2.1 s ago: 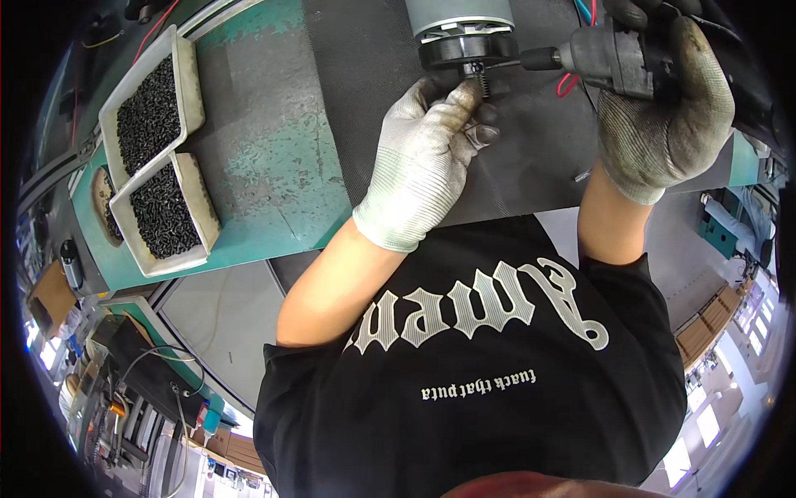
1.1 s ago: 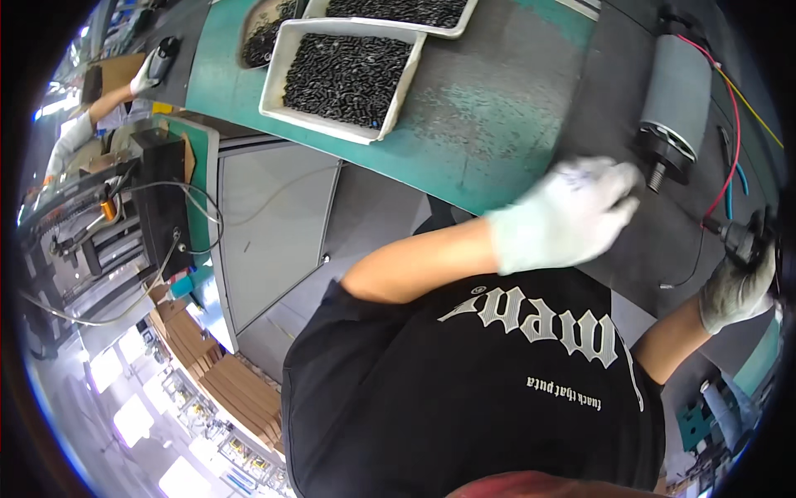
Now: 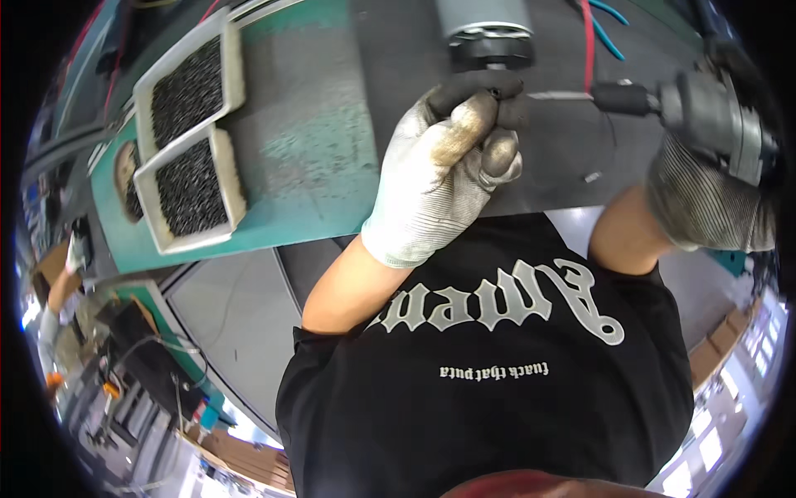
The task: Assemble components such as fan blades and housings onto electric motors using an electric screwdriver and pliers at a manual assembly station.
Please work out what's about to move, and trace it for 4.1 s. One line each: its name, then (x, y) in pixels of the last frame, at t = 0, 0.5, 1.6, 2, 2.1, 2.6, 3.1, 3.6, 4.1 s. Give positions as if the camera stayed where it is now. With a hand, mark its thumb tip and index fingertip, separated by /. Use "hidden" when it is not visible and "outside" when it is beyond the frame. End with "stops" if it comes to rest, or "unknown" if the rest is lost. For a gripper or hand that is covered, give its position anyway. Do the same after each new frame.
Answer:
grey cylindrical electric motor: (485, 22) (485, 22) (488, 32) (486, 17) (482, 16) outside stops
black and grey power screwdriver: (719, 121) (667, 135) (621, 58) (732, 80) (729, 67) hidden hidden hidden hidden
blue-handled pliers: (599, 17) (599, 17) (599, 17) (599, 17) (599, 17) (599, 17) (660, 63) (714, 94) (700, 28)
left hand: (457, 96)/(494, 82) (503, 120)/(523, 147) (478, 81)/(504, 87) (502, 85)/(506, 90) (502, 87)/(500, 90) (192, 195)/(197, 188) (135, 164)/(129, 169) (136, 173)/(129, 175) (246, 36)/(264, 18)
right hand: (727, 104)/(712, 52) (731, 99)/(722, 54) (654, 23)/(654, 1) unknown

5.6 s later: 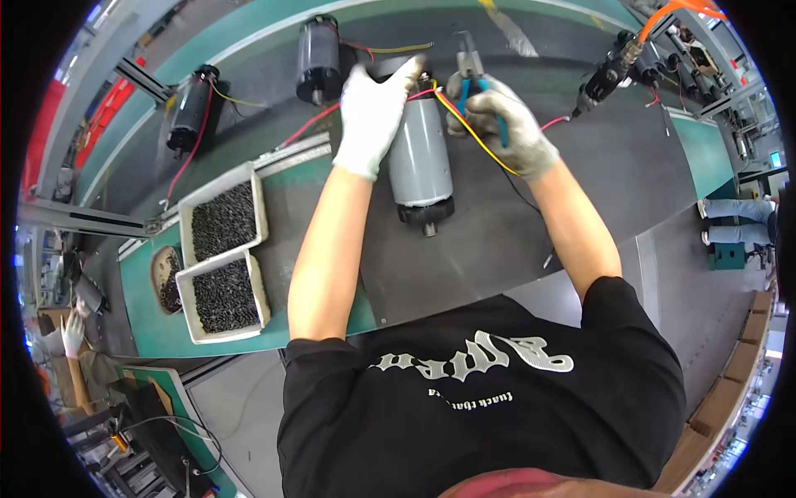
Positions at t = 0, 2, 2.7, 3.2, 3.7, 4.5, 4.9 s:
grey cylindrical electric motor: (419, 152) (500, 22) (545, 36) (545, 36) (545, 36) hidden hidden
grey cylindrical electric motor: (318, 59) (318, 59) (326, 49) (376, 137) (381, 153) stops
black and grey power screwdriver: (607, 77) (607, 77) (607, 77) (607, 77) (607, 77) (560, 133) (508, 158)
blue-handled pliers: (473, 81) (517, 132) stops
left hand: (423, 67)/(375, 70) (439, 330)/(439, 286) (439, 221)/(414, 189) (428, 215)/(392, 194) (209, 198)/(201, 189) (348, 206)/(376, 185) (370, 207)/(403, 199)
right hand: (476, 107)/(457, 98) (507, 42)/(504, 27) (310, 67)/(319, 47) (389, 167)/(375, 108) (648, 77)/(654, 70) (566, 150)/(549, 100) (545, 159)/(516, 111)

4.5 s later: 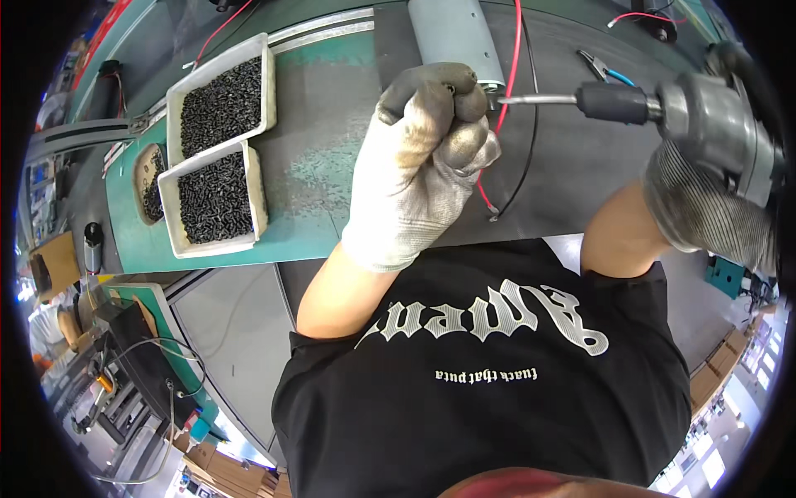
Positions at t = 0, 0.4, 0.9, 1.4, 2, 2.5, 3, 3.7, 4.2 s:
grey cylindrical electric motor: (453, 35) (453, 35) (453, 35) (470, 84) (465, 91) (473, 103) (468, 47) stops
black and grey power screwdriver: (721, 127) (681, 120) (621, 102) (634, 113) (594, 105) (607, 94) (659, 116) (647, 139) (648, 137)
left hand: (416, 103)/(460, 81) (441, 110)/(484, 110) (445, 137)/(459, 156) (490, 136)/(486, 137) (460, 152)/(468, 139) (464, 142)/(482, 134) (484, 164)/(470, 153) (199, 175)/(189, 174) (189, 185)/(179, 185)
right hand: (704, 139)/(702, 77) (693, 142)/(682, 71) (652, 45)/outside (665, 98)/(645, 53) (611, 66)/(628, 29) (622, 99)/(627, 67) (708, 117)/(697, 87) (671, 124)/(661, 103) (663, 118)/(663, 93)

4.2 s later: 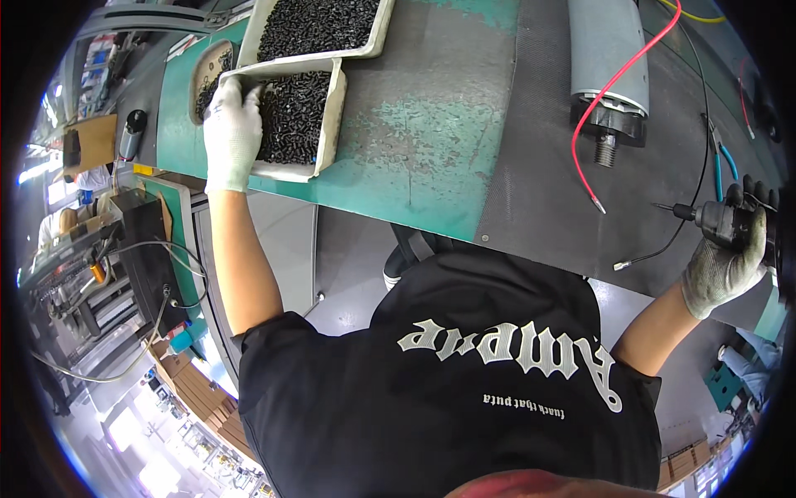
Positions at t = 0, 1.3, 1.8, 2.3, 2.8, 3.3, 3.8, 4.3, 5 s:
grey cylindrical electric motor: (608, 60) (608, 60) (608, 60) (602, 101) (607, 102) (615, 103) (617, 85) (628, 68) (628, 68)
black and grey power screwdriver: (736, 227) (756, 290) (750, 245) (740, 204) (715, 169) (704, 155) hidden hidden hidden
left hand: (257, 88)/(245, 85) (617, 208)/(619, 219) (623, 192)/(620, 211) (592, 147)/(613, 162) (616, 170)/(607, 188) (628, 168)/(622, 183) (611, 163)/(601, 146) (595, 163)/(564, 126) (220, 61)/(213, 63)

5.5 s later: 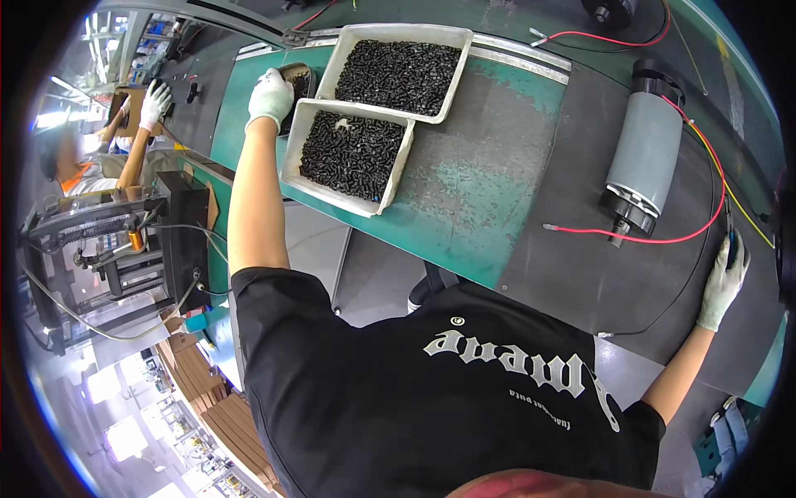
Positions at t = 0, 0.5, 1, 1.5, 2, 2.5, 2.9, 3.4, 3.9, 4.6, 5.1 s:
grey cylindrical electric motor: (643, 152) (643, 152) (643, 152) (643, 152) (643, 152) (644, 139) (642, 154) (659, 259) (661, 262) (684, 220) (668, 277)
blue-handled pliers: (731, 239) (731, 239) (731, 239) (772, 297) (744, 277) (743, 156) (729, 184) (726, 322) (745, 348) (723, 228) (723, 228)
small black retaining ring: hidden hidden hidden hidden (688, 180) (670, 205) (659, 219) (648, 232) hidden hidden hidden
left hand: (285, 82)/(275, 80) (279, 83)/(274, 78) (278, 86)/(268, 85) (271, 78)/(285, 70) (680, 164)/(681, 162) (680, 63)/(645, 37) (707, 104)/(658, 65) (640, 390)/(726, 291) (646, 365)/(718, 292) (717, 247)/(737, 153) (653, 380)/(763, 235)
right hand: (728, 240)/(738, 231) (728, 241)/(737, 231) (727, 238)/(736, 230) (761, 292)/(765, 278) (722, 258)/(744, 192) (739, 150)/(732, 140) (723, 184)/(713, 167) unknown

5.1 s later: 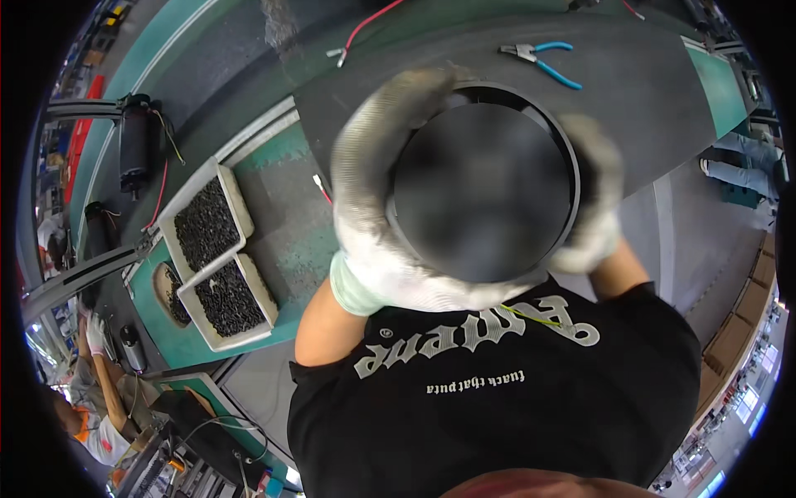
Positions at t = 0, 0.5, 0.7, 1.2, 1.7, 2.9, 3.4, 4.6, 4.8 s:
grey cylindrical electric motor: (483, 184) (489, 213) (488, 193) outside outside hidden hidden hidden hidden
grey cylindrical electric motor: outside outside outside outside outside (381, 94) (381, 94) (404, 130) (404, 129)
black and grey power screwdriver: outside outside outside outside outside outside outside (548, 134) (527, 126)
small black retaining ring: hidden (495, 235) (491, 207) hidden hidden hidden hidden hidden hidden
left hand: (520, 301)/(443, 78) (523, 284)/(466, 116) (523, 290)/(423, 95) (503, 252)/(477, 194) (302, 353)/(303, 323) (193, 225)/(180, 213) (245, 253)/(244, 224) (427, 173)/(436, 173) (445, 175)/(449, 173)
right hand: (556, 259)/(526, 118) (570, 281)/(594, 182) (604, 287)/(542, 146) outside outside (688, 31)/(700, 19) outside (556, 88)/(579, 17) (536, 80)/(563, 11)

